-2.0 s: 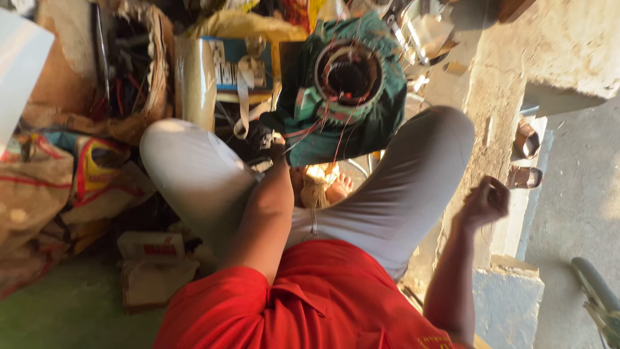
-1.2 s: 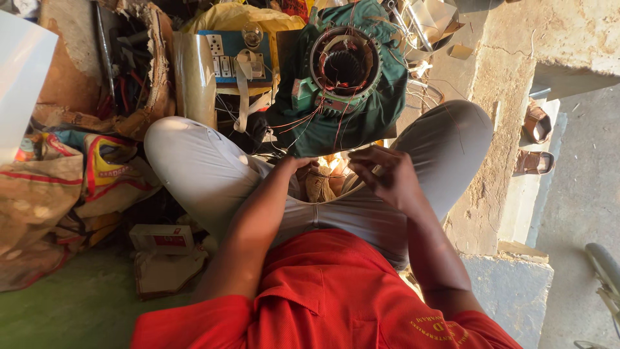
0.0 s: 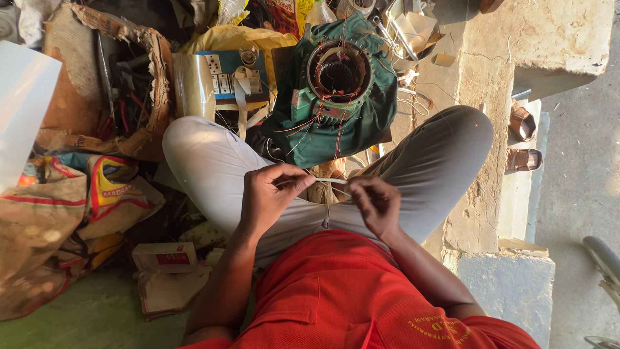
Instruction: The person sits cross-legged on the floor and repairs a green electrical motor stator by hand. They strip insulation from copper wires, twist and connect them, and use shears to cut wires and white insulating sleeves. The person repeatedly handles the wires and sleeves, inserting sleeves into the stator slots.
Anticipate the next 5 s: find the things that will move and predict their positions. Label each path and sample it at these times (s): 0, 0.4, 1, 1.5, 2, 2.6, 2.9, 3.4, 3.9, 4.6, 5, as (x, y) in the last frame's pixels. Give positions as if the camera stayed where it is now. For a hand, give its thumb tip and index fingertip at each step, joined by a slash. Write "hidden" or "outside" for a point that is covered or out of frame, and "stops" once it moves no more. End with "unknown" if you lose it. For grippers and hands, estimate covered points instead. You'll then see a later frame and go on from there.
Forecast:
white insulating sleeve: (331, 180) (341, 178) (341, 125) (329, 124) (326, 116) (320, 117) (320, 112) (324, 109) (322, 113) stops
left hand: (310, 179)/(307, 176) (335, 177)/(332, 168) (304, 116)/(298, 102) (322, 110)/(322, 102) (326, 100)/(330, 111) (320, 99)/(328, 112) (310, 98)/(314, 110) (329, 104)/(321, 91) (329, 101)/(325, 91) (332, 101)/(323, 89) (328, 98)/(320, 93)
right hand: (353, 189)/(350, 186) (349, 187)/(348, 178) (354, 144)/(354, 145) (332, 139)/(337, 139) (324, 130)/(327, 136) (317, 133)/(321, 142) (317, 121)/(323, 137) (317, 125)/(325, 142) (318, 125)/(322, 138) (319, 123)/(323, 127) (317, 128)/(321, 130)

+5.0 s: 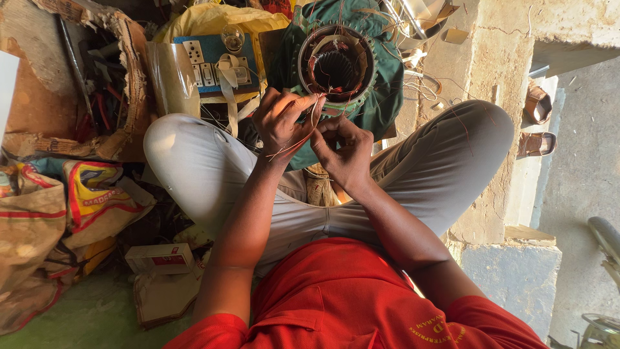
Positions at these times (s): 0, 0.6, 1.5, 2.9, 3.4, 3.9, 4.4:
white insulating sleeve: (314, 116) (314, 119) (311, 120) (302, 139) (301, 138) (310, 132) (306, 133)
copper lead wires: (293, 144) (291, 142) (290, 144) (285, 145) (284, 145) stops
left hand: (324, 98)/(315, 94) (321, 105)/(314, 102) (323, 117)/(314, 96) (320, 105)/(315, 95) (320, 107)/(314, 99) (297, 136)/(278, 122) (309, 164)/(306, 157)
right hand: (313, 132)/(318, 134) (313, 134)/(318, 136) (310, 130)/(314, 131) (312, 149)/(300, 139) (307, 149)/(300, 141) (314, 148)/(304, 141) (308, 149)/(302, 134)

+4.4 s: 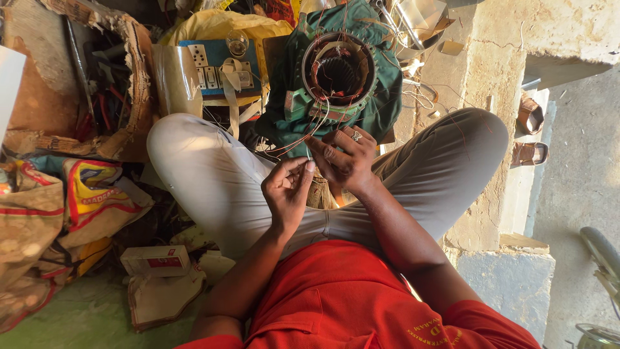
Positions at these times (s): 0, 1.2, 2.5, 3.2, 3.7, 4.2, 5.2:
white insulating sleeve: (310, 136) (311, 142) (304, 140) (320, 169) (262, 166) (269, 197) (205, 181)
large metal shears: hidden hidden (374, 190) (321, 188) (311, 202) (303, 225) (265, 206)
left hand: (311, 167)/(308, 160) (311, 159)/(310, 155) (305, 151)/(305, 149) (305, 178)/(292, 171) (299, 199)/(274, 176) (291, 229)/(302, 218) (197, 176)/(195, 173)
right hand: (312, 152)/(307, 136) (345, 165)/(348, 160) (391, 250)/(387, 182) (333, 237)/(330, 184) (333, 252)/(319, 197) (347, 261)/(311, 219) (299, 214)/(279, 214)

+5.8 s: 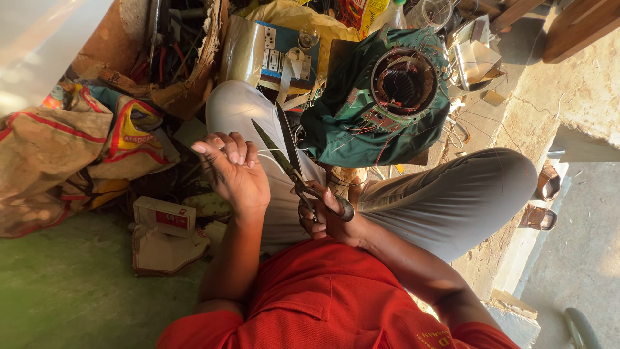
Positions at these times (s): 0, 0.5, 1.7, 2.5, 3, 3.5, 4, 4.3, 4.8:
white insulating sleeve: (263, 152) (265, 169) (272, 159) (382, 208) (375, 218) (391, 190) (480, 203) (510, 204) (521, 202)
large metal shears: (298, 179) (293, 176) (348, 132) (332, 125) stops
copper lead wires: (362, 130) (362, 130) (362, 130) (362, 130) (362, 130) (362, 130) (362, 130) (373, 136) (365, 130)
left hand: (196, 150)/(222, 149) (192, 149)/(217, 153) (259, 146)/(261, 142) (385, 211)/(385, 199) (373, 200)/(370, 192) (331, 163)/(321, 147) (400, 156)/(417, 154) (434, 149)/(446, 138) (426, 150)/(440, 142)
right hand: (330, 187)/(294, 190) (328, 189)/(291, 186) (366, 159)/(365, 132) (367, 221)/(372, 213) (380, 212)/(384, 204) (410, 192)/(415, 188) (457, 184)/(473, 179) (482, 177)/(528, 178) (488, 184)/(553, 184)

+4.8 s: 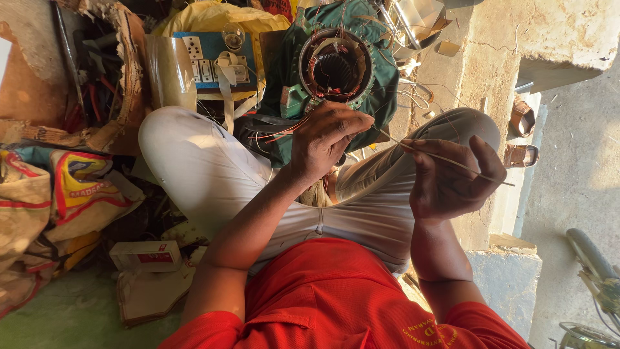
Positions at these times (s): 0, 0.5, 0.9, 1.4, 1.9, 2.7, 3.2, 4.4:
white insulating sleeve: (455, 164) (454, 165) (444, 157) (414, 146) (401, 163) (394, 154) (402, 145) (395, 141)
left hand: (361, 131)/(369, 121) (361, 129)/(367, 120) (360, 129)/(369, 120) (344, 118)/(349, 103) (347, 126)/(346, 113) (329, 110)/(329, 101) (332, 119)/(343, 110) (334, 113)/(335, 98)
right hand: (423, 153)/(479, 139) (421, 153)/(475, 142) (412, 149)/(464, 132) (372, 134)/(417, 113) (367, 135)/(405, 119) (350, 124)/(387, 108) (360, 126)/(389, 116) (346, 117)/(350, 112)

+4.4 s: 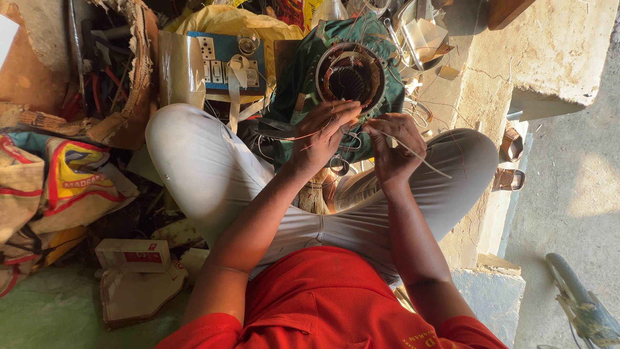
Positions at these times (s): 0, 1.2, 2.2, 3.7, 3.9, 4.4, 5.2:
white insulating sleeve: (412, 153) (401, 153) (400, 147) (403, 160) (403, 174) (458, 187) (432, 204)
copper lead wires: (304, 136) (309, 126) (291, 90) (318, 121) (316, 129) (316, 136) (302, 140)
left hand: (352, 122)/(357, 108) (341, 121)/(351, 112) (341, 117)/(349, 107) (340, 124)/(351, 114) (341, 127)/(352, 116) (350, 129)/(357, 121) (376, 161)/(382, 153)
right hand: (365, 126)/(370, 122) (362, 123)/(366, 119) (363, 122)/(366, 117) (359, 127)/(360, 127) (375, 143)/(376, 143) (414, 151)/(418, 152) (390, 172)/(400, 163)

